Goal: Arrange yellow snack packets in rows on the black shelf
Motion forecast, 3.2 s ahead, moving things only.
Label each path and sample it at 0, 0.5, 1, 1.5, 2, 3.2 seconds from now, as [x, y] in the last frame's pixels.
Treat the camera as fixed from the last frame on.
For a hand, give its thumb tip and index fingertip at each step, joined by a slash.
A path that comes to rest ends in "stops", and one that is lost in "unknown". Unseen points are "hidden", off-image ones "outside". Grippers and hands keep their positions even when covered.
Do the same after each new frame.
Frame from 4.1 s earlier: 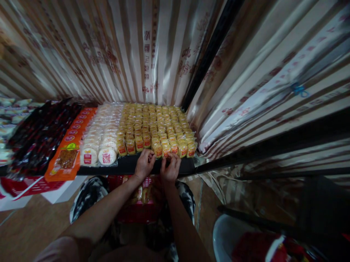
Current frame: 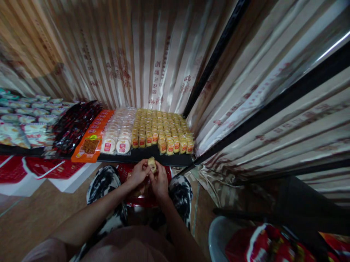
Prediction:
yellow snack packet with red label: [152, 164] [158, 161] [159, 159] [162, 157] [163, 147] [164, 146]
left hand: [151, 166]/[152, 164] [157, 164]/[157, 159] [160, 158]/[162, 153] [161, 154]/[159, 151] [160, 148]/[162, 143] [164, 150]/[161, 141]
right hand: [152, 171]/[155, 162] [165, 165]/[164, 163] [166, 162]/[165, 162] [166, 163]/[168, 161] [168, 160]/[167, 154] [171, 158]/[172, 148]

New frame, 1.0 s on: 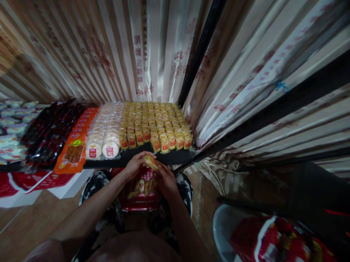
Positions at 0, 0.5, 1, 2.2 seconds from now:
yellow snack packet with red label: [150, 162] [155, 157] [155, 147] [157, 145]
left hand: [150, 161]/[153, 155] [152, 156]/[151, 151] [151, 148]/[153, 142] [157, 149]/[153, 139]
right hand: [159, 165]/[158, 163] [160, 164]/[163, 160] [161, 162]/[160, 154] [165, 157]/[166, 145]

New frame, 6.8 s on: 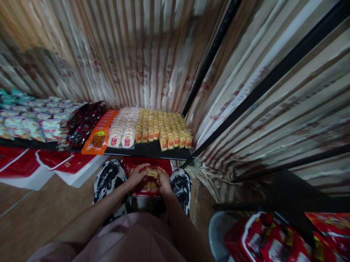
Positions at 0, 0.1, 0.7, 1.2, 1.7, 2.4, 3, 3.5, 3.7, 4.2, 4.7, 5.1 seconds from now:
yellow snack packet with red label: [152, 173] [153, 172] [152, 161] [152, 150] [156, 140] [157, 138] [157, 136] [158, 137] [158, 137] [158, 137] [158, 137] hidden
right hand: [158, 169]/[157, 167] [158, 168]/[157, 168] [156, 160]/[156, 161] [161, 152]/[159, 151] [164, 148]/[162, 143] [165, 149]/[162, 144] [164, 149]/[162, 144] [163, 154]/[161, 148] [166, 153]/[167, 145] [162, 151]/[161, 143] [161, 150]/[162, 143] [161, 148]/[161, 141]

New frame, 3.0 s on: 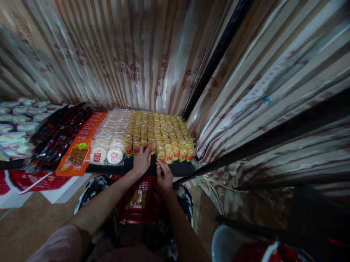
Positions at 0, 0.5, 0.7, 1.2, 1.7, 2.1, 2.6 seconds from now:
yellow snack packet with red label: [161, 154] [161, 154] [161, 154] [158, 156] [154, 156] [153, 154] [153, 152]
left hand: [150, 154]/[151, 143] [145, 174]/[150, 168] [150, 169]/[153, 161] [150, 167]/[154, 160] [150, 162]/[150, 158] [149, 156]/[148, 156] [150, 157]/[150, 159]
right hand: [159, 167]/[156, 160] [157, 175]/[155, 166] [162, 173]/[162, 162] [156, 171]/[155, 159] [155, 168]/[156, 158] [155, 165]/[155, 156] [156, 164]/[154, 157]

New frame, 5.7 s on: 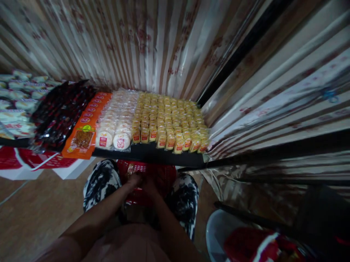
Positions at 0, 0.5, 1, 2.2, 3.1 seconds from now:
yellow snack packet with red label: hidden [147, 178] [148, 172] [153, 138] [154, 137]
left hand: [142, 175]/[144, 179] [142, 177]/[143, 180] [147, 175]/[147, 168] [151, 140]/[149, 135] [152, 143]/[154, 139]

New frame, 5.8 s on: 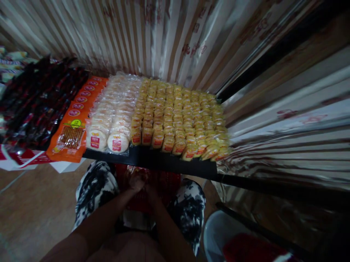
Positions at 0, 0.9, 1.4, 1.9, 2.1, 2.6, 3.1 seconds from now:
yellow snack packet with red label: hidden [142, 184] [147, 177] [150, 162] [151, 153] [157, 147] [159, 145]

